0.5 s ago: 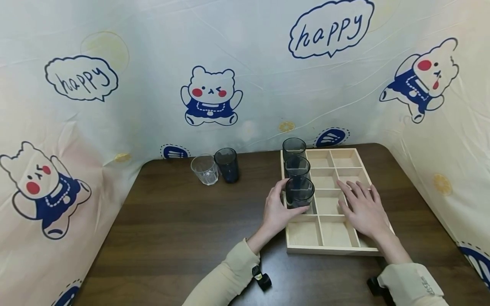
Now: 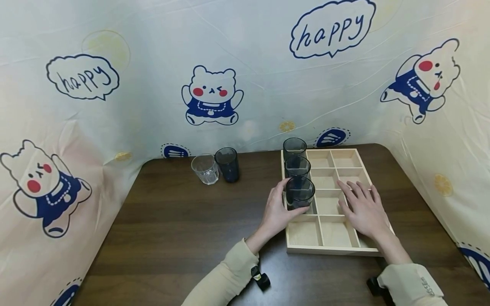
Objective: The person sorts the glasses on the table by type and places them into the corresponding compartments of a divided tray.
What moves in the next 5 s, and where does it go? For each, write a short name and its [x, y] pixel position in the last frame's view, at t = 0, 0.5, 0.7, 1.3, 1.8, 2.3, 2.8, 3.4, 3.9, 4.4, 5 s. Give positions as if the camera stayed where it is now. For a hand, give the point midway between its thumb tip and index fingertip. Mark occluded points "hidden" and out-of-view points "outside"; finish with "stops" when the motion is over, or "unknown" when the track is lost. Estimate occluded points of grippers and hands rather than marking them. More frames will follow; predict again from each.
dark tinted glass: [227, 165] [227, 165] [227, 165] [227, 165] [227, 165] [227, 165] [228, 164] [231, 164] [235, 161] [239, 164] [244, 167]
left hand: [293, 193] [266, 175] [245, 164] [224, 159] [219, 156] [218, 157] [218, 157] [223, 158] [226, 155] [230, 157] [235, 161]

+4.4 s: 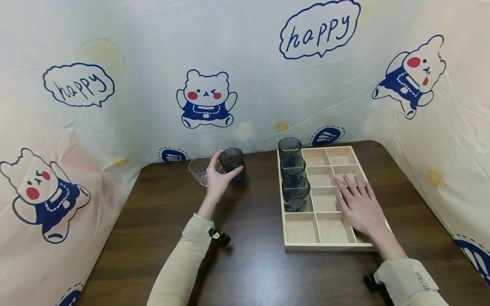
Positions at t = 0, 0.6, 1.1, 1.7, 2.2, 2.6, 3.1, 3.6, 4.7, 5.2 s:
dark tinted glass: [233, 164] [238, 167] [239, 170] [239, 171] [239, 171] [240, 171] [244, 174] [248, 181] [280, 204] [297, 211]
left hand: [226, 159] [231, 162] [232, 163] [232, 164] [233, 166] [233, 167] [236, 168] [241, 174] [274, 199] [290, 208]

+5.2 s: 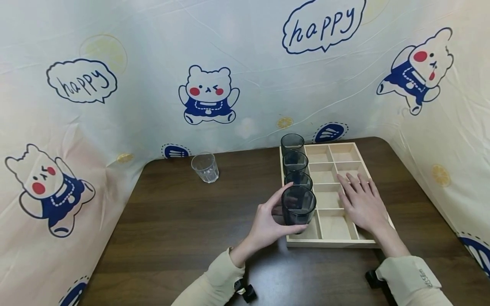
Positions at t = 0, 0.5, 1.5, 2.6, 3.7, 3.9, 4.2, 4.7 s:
dark tinted glass: [299, 207] [303, 211] [307, 219] stops
left hand: [292, 205] [298, 211] [303, 219] [299, 220] [228, 173] [215, 168] [202, 164] [195, 160]

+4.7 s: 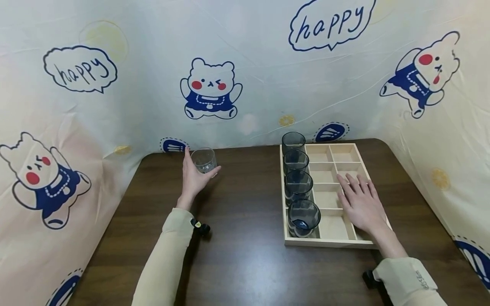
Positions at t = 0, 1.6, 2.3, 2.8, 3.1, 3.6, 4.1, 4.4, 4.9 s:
clear glass: [204, 162] [217, 161] [244, 149] [266, 140] [276, 135] [303, 130] [324, 134] [326, 137] [327, 139]
left hand: [195, 156] [206, 155] [233, 141] [258, 131] [268, 125] [295, 124] [317, 129] [319, 131] [317, 136]

